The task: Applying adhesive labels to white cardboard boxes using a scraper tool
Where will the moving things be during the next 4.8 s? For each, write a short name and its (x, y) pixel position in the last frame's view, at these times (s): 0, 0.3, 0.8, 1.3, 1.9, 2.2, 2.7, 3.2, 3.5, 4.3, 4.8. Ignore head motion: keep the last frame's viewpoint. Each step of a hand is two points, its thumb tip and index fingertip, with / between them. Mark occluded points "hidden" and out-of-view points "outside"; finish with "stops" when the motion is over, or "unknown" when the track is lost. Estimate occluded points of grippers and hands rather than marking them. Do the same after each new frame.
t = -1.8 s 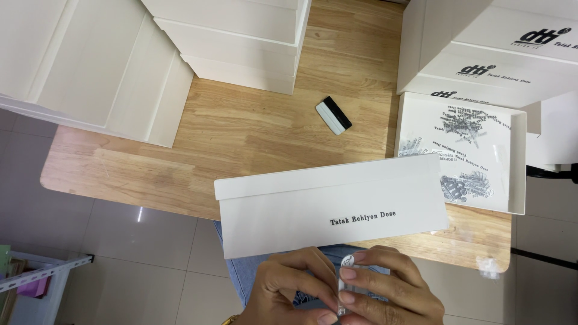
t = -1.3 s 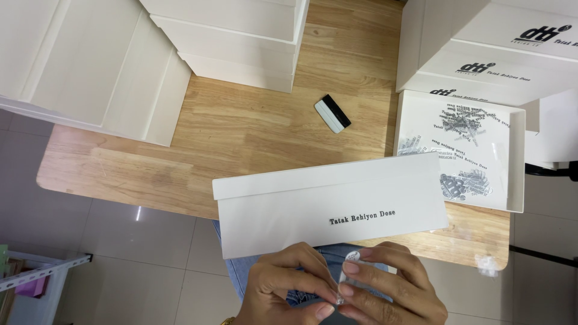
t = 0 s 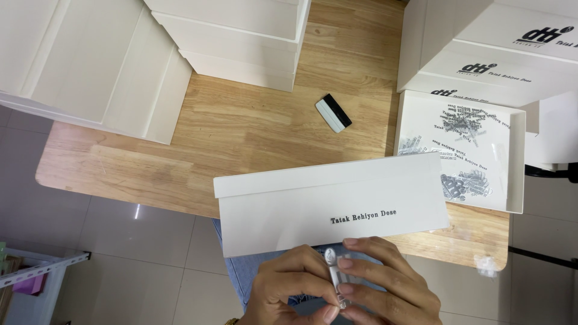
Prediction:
dti logo sticker: (335, 275) (331, 274) (339, 274) (353, 286) (352, 283) (351, 281) (352, 280) (349, 283) (353, 283) (346, 273) (338, 284)
clear sticker backing film: hidden hidden (346, 271) (392, 260) (524, 233) (470, 236) (462, 235) (481, 248) (467, 238) (470, 240) hidden
left hand: (341, 303)/(341, 299) (345, 303)/(343, 300) (347, 299)/(346, 299) (337, 296)/(336, 301) (337, 299)/(335, 300) (327, 286)/(326, 299) (323, 272)/(327, 296) (322, 276)/(324, 300) (326, 286)/(330, 300) (349, 296)/(346, 298) (341, 311)/(340, 290)
right hand: (342, 306)/(343, 289) (342, 312)/(340, 288) (352, 300)/(351, 295) (393, 269)/(389, 273) (546, 241)/(539, 244) (491, 240)/(485, 238) (471, 243)/(468, 245) (499, 252)/(492, 253) (480, 244)/(475, 248) (382, 316)/(355, 277) (364, 296)/(336, 276)

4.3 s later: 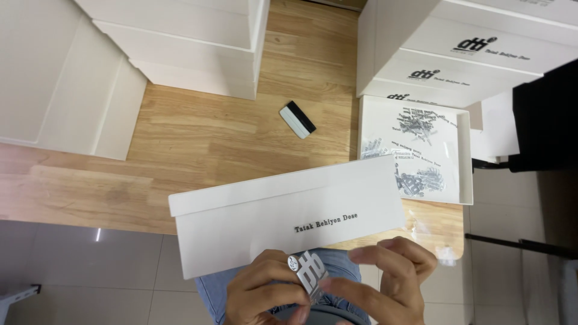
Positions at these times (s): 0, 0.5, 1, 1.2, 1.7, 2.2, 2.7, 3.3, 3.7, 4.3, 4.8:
dti logo sticker: (310, 274) (303, 286) (305, 266) (311, 262) (324, 286) (334, 286) (318, 283) (303, 263) (299, 264) (277, 243) (273, 238)
left hand: (314, 297)/(312, 299) (305, 312)/(305, 291) (298, 299)/(306, 272) (293, 290)/(299, 272) (295, 288)/(297, 282) (300, 287)/(304, 280) (292, 289)/(293, 291) (278, 283)/(279, 285) (264, 280)/(265, 285) (254, 251)/(246, 258) (250, 244)/(243, 251)
right hand: (343, 312)/(320, 277) (326, 294)/(302, 278) (323, 288)/(306, 261) (336, 295)/(314, 260) (373, 306)/(328, 290) (353, 281)/(344, 279) (362, 311)/(333, 288) (341, 270)/(334, 246) (318, 259)/(319, 257) (294, 240)/(298, 239) (290, 234)/(292, 235)

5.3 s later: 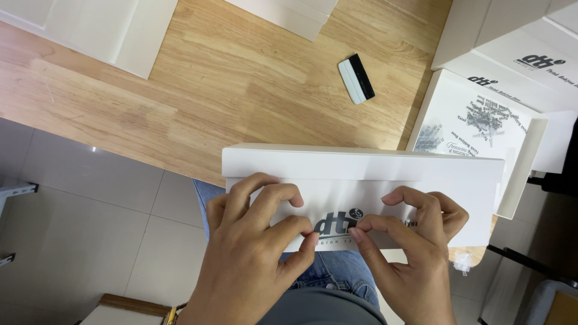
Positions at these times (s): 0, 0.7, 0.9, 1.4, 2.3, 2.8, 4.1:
left hand: (312, 229)/(302, 237) (311, 227)/(302, 236) (311, 225)/(302, 235) (308, 224)/(302, 233) (317, 229)/(303, 234) (322, 237)/(303, 237) (313, 266)/(313, 265)
right hand: (353, 225)/(355, 228) (354, 226)/(355, 227) (354, 226)/(356, 228) (353, 224)/(355, 227) (337, 231)/(357, 230) (335, 233)/(375, 223) (346, 286)/(347, 250)

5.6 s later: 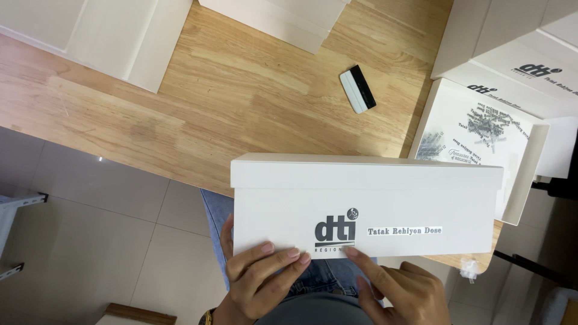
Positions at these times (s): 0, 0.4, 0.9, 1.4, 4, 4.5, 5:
long white lidded cardboard box: (364, 209) (364, 208) (358, 210) (363, 206) (370, 197) (360, 200) (353, 199)
black and white scraper: (358, 89) (358, 89) (358, 89) (362, 83) hidden (375, 238) (370, 196)
left hand: (308, 254)/(304, 261) (310, 255)/(311, 260) (346, 284)/(340, 254) (341, 270)/(346, 252) (360, 279)/(363, 268) (323, 258)/(326, 245) (331, 247)/(323, 245)
right hand: (362, 273)/(350, 251) (450, 279)/(424, 282) (455, 125)/(459, 118) (369, 100)/(373, 84) (487, 269)/(528, 248) (359, 245)/(373, 210) (360, 203)/(370, 171)

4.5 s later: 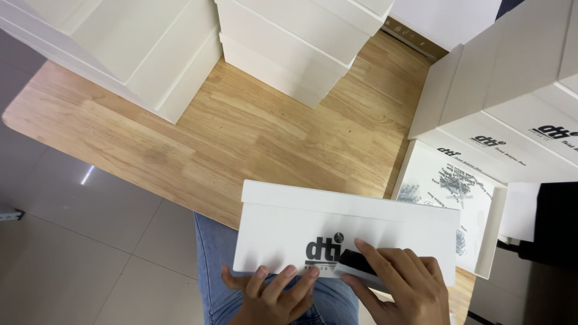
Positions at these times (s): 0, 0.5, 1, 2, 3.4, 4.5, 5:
long white lidded cardboard box: (348, 234) (341, 233) (341, 235) (341, 234) (361, 235) (374, 237) (369, 238)
black and white scraper: (359, 266) (352, 227) (347, 259) (328, 259) outside (415, 320) outside
Tatak Rehiyon Dose text label: (386, 260) (386, 260) (386, 260) (386, 260) (386, 260) (400, 261) (404, 262)
left hand: (312, 285)/(316, 271) (320, 275)/(314, 271) (321, 281)/(317, 272) (311, 287)/(311, 279) (317, 289)/(300, 217) (324, 289)/(356, 188) (337, 292)/(369, 262)
right hand: (345, 273)/(358, 240) (348, 235)/(357, 208) (342, 263)/(351, 238) (325, 260)/(332, 238) (435, 294)/(446, 270) (384, 293)/(399, 265) (390, 290)/(402, 261)

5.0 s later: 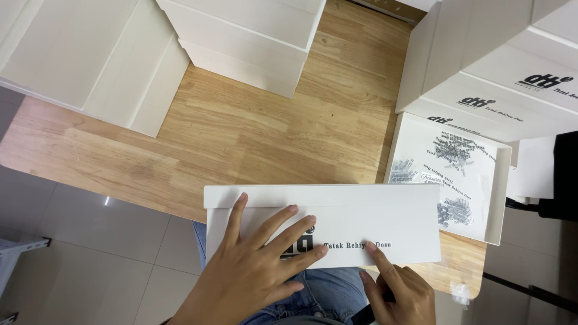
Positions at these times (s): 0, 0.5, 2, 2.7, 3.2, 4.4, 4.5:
long white lidded cardboard box: (323, 225) (323, 226) (315, 217) (324, 221) stops
black and white scraper: (373, 308) (420, 318) hidden hidden hidden hidden hidden
Tatak Rehiyon Dose text label: (358, 246) (357, 243) (356, 252) outside hidden (349, 320) (349, 320)
left hand: (300, 284)/(324, 250) (300, 299)/(318, 242) (274, 263)/(263, 233) outside/(369, 316) outside/(362, 315) (345, 320)/(348, 315) (346, 320)/(349, 314)
right hand: (363, 273)/(370, 243) (440, 292)/(452, 264) (350, 259)/(347, 257) outside/(384, 311) outside/(370, 318) outside/(350, 311) outside/(352, 310)

